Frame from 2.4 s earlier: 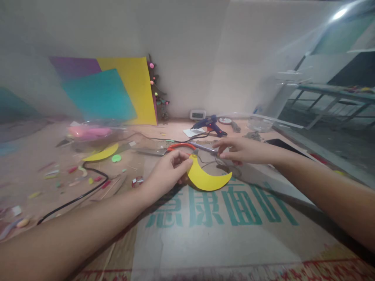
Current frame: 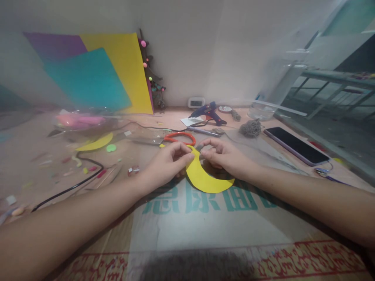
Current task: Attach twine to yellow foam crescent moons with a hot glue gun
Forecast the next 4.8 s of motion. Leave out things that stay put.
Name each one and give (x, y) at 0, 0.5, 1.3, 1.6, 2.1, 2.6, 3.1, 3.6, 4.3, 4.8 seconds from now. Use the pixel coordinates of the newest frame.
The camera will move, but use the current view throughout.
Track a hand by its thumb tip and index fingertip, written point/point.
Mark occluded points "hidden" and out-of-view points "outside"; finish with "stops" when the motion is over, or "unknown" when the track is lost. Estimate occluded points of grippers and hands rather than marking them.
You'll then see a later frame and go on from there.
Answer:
piece of twine: (198, 150) (199, 152) (198, 153) (198, 153) (198, 153) (199, 152) (199, 154) stops
left hand: (196, 155)/(190, 158) (196, 155)/(190, 158) (196, 157)/(190, 160) (197, 158)/(191, 161) (196, 157)/(191, 161) (195, 155)/(190, 159) (195, 158)/(190, 162) (196, 161)/(190, 167) (196, 159)/(191, 163) (196, 159)/(191, 163)
right hand: (199, 151)/(199, 150) (201, 148)/(203, 151) (199, 152)/(202, 152) (198, 154)/(201, 154) (199, 149)/(204, 154) (205, 141)/(210, 151) (199, 150)/(198, 151) (195, 159)/(201, 162) (198, 156)/(200, 158) (200, 149)/(200, 153)

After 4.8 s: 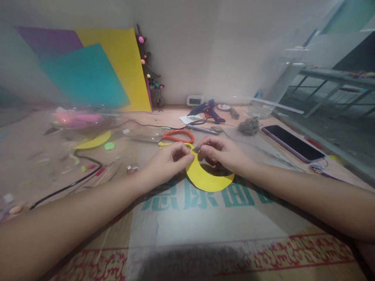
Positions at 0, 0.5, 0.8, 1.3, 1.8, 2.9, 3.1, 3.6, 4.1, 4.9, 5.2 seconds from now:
left hand: (194, 156)/(189, 161) (196, 155)/(194, 160) (195, 156)/(192, 162) (193, 147)/(192, 152) (192, 149)/(184, 155) (196, 152)/(193, 158) (195, 153)/(192, 157) (193, 151)/(189, 164) (190, 147)/(187, 158) (195, 152)/(190, 162) (194, 151)/(187, 165)
right hand: (199, 146)/(198, 150) (195, 155)/(201, 162) (194, 157)/(201, 163) (195, 156)/(201, 160) (196, 152)/(200, 156) (196, 154)/(199, 154) (197, 154)/(201, 153) (195, 154)/(201, 157) (196, 151)/(201, 154) (200, 144)/(203, 157) (197, 151)/(201, 156)

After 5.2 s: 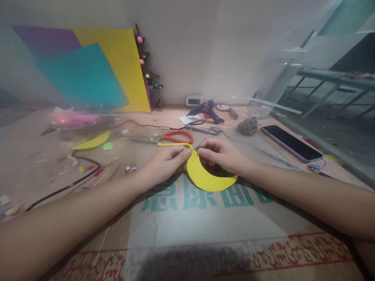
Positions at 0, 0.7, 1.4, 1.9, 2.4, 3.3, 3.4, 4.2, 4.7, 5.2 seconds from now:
yellow foam crescent moon: (205, 182) (204, 184) (203, 186) (205, 181) (205, 180) (207, 181) (207, 182) (205, 182) (204, 178) (203, 170)
left hand: (193, 151)/(186, 165) (193, 152)/(192, 152) (194, 155)/(192, 155) (194, 154)/(191, 162) (190, 147)/(186, 162) (197, 153)/(191, 160) (197, 154)/(190, 161) (192, 156)/(188, 163) (193, 152)/(189, 159) (192, 145)/(186, 149)
right hand: (196, 151)/(200, 156) (194, 155)/(199, 161) (195, 155)/(198, 160) (196, 149)/(200, 153) (195, 151)/(201, 154) (196, 149)/(199, 153) (196, 149)/(198, 152) (197, 148)/(198, 155) (203, 138)/(199, 142) (201, 140)/(203, 144)

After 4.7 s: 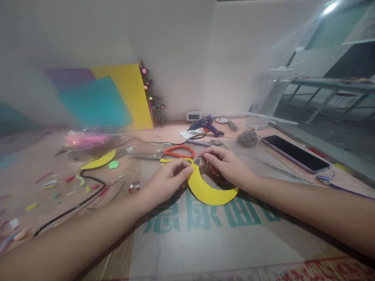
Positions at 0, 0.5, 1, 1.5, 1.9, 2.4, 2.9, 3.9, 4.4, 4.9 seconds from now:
yellow foam crescent moon: (206, 195) (204, 187) (207, 205) (194, 189) (192, 188) (193, 190) (193, 191) (191, 193) stops
piece of twine: (199, 162) (199, 165) (194, 173) (197, 165) (197, 165) (211, 166) (212, 168) (206, 170) stops
blue hot glue gun: (204, 124) (204, 124) (204, 124) (204, 124) (204, 124) (204, 124) (204, 123) (233, 131) (230, 157) (228, 162)
left hand: (194, 168)/(190, 175) (192, 161)/(188, 165) (188, 170)/(193, 171) (196, 170)/(191, 177) (195, 168)/(190, 175) (194, 170)/(188, 177) (195, 171)/(188, 178) (193, 171)/(186, 179) stops
right hand: (203, 154)/(199, 158) (201, 156)/(204, 159) (194, 181)/(190, 178) (195, 168)/(202, 170) (194, 171)/(203, 177) (212, 138)/(219, 143) (212, 131)/(212, 124) (220, 144)/(216, 145) (219, 164)/(219, 165) (217, 171)/(225, 171)

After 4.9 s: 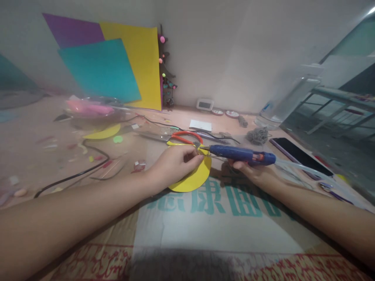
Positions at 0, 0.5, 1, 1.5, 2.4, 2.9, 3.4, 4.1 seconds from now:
blue hot glue gun: (241, 155) (241, 157) (241, 157) (241, 157) (241, 155) (242, 155) (242, 155) (243, 147)
right hand: (228, 162)/(234, 164) (224, 163)/(231, 165) (225, 163)/(230, 163) (224, 163)/(232, 163) (226, 161)/(233, 162) (226, 158)/(236, 160) (227, 159)/(235, 161) (231, 150)/(234, 157)

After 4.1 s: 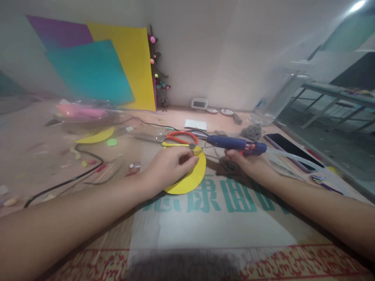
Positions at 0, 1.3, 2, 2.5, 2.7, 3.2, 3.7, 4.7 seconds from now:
yellow foam crescent moon: (194, 181) (193, 184) (194, 185) (194, 185) (195, 181) (194, 180) (194, 184) (198, 189)
piece of twine: (213, 157) (217, 157) (218, 157) (217, 156) (217, 156) (205, 153) (202, 157) (201, 155)
blue hot glue gun: (236, 144) (205, 106) (223, 86) (203, 108) stops
left hand: (196, 159)/(188, 167) (197, 161)/(189, 170) (197, 162)/(188, 171) (198, 161)/(188, 170) (198, 159)/(189, 169) (199, 159)/(190, 168) (200, 161)/(190, 172) (202, 168)/(191, 176)
right hand: (225, 148)/(229, 154) (200, 109)/(202, 115) (218, 91)/(219, 101) (204, 111)/(206, 116) (206, 114)/(210, 115) (209, 140)/(203, 128) (203, 156)/(197, 143) (203, 151)/(202, 150)

